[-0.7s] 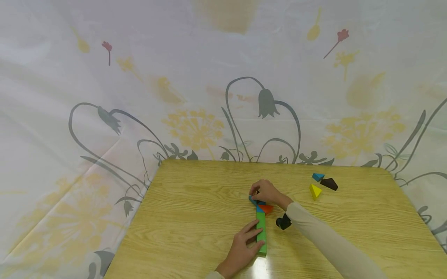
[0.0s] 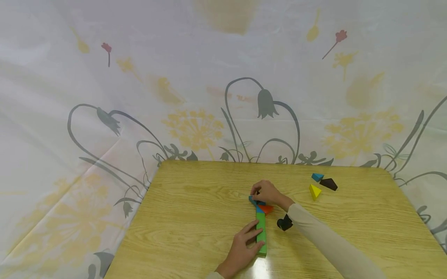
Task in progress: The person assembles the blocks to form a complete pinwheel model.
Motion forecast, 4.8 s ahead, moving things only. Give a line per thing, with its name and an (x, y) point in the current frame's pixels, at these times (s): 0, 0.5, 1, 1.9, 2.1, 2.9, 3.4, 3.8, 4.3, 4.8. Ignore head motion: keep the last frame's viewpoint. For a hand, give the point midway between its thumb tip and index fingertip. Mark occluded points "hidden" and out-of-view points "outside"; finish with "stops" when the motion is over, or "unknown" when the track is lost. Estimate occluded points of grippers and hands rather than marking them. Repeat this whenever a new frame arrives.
dark brown triangular block: (329, 184) (329, 184) (329, 184) (327, 182) (328, 183) (324, 184) (324, 182) (324, 183) (324, 182) (310, 183)
right hand: (253, 196) (266, 186) (290, 178) (328, 177) (332, 179) (332, 184) (322, 180) (322, 180) (320, 181) (308, 182)

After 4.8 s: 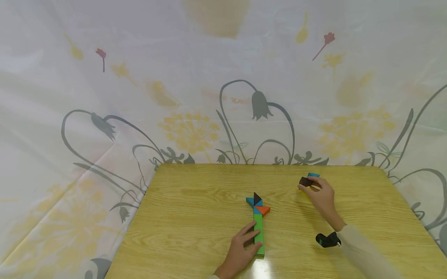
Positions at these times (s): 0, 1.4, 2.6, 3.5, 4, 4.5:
dark brown triangular block: (306, 182) (267, 185) (238, 195) (231, 205) (232, 205) (237, 202)
right hand: (304, 181) (263, 185) (232, 196) (231, 203) (233, 202) (239, 199)

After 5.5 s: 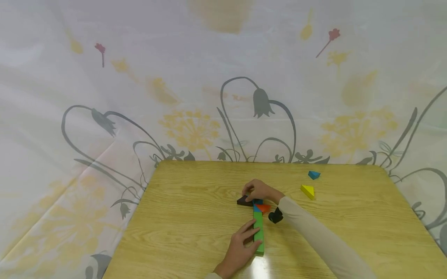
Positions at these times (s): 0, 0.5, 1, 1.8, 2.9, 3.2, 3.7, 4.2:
right hand: (245, 198) (247, 198) (247, 199) (247, 197) (292, 173) (303, 172) (314, 173) (315, 173)

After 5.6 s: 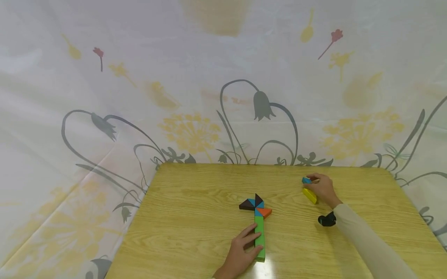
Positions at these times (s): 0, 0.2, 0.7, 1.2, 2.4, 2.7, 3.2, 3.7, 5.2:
small blue triangular block: (307, 181) (305, 181) (299, 181) (288, 184) (264, 199) (257, 202) (250, 205) (244, 210) (246, 216)
right hand: (305, 180) (304, 181) (299, 181) (290, 183) (268, 197) (262, 199) (254, 204) (249, 209) (247, 204)

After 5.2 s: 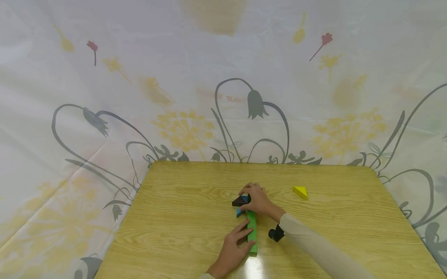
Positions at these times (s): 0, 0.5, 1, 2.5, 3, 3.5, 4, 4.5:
yellow triangular block: (300, 191) (300, 191) (300, 191) (300, 191) (301, 191) (302, 192) (295, 194) (291, 194)
right hand: (240, 201) (243, 199) (242, 199) (289, 184) (302, 188) (307, 192) (295, 193) (290, 194)

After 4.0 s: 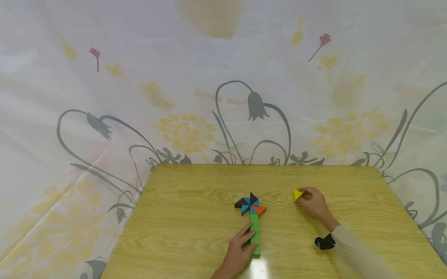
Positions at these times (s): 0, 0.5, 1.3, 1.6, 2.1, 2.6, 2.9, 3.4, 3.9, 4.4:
yellow triangular block: (298, 195) (293, 195) (281, 194) (275, 195) (268, 197) (260, 201) (256, 203) (249, 207) (245, 211) (241, 215)
right hand: (298, 194) (292, 195) (281, 194) (275, 194) (268, 197) (261, 200) (257, 203) (251, 207) (246, 211) (241, 215)

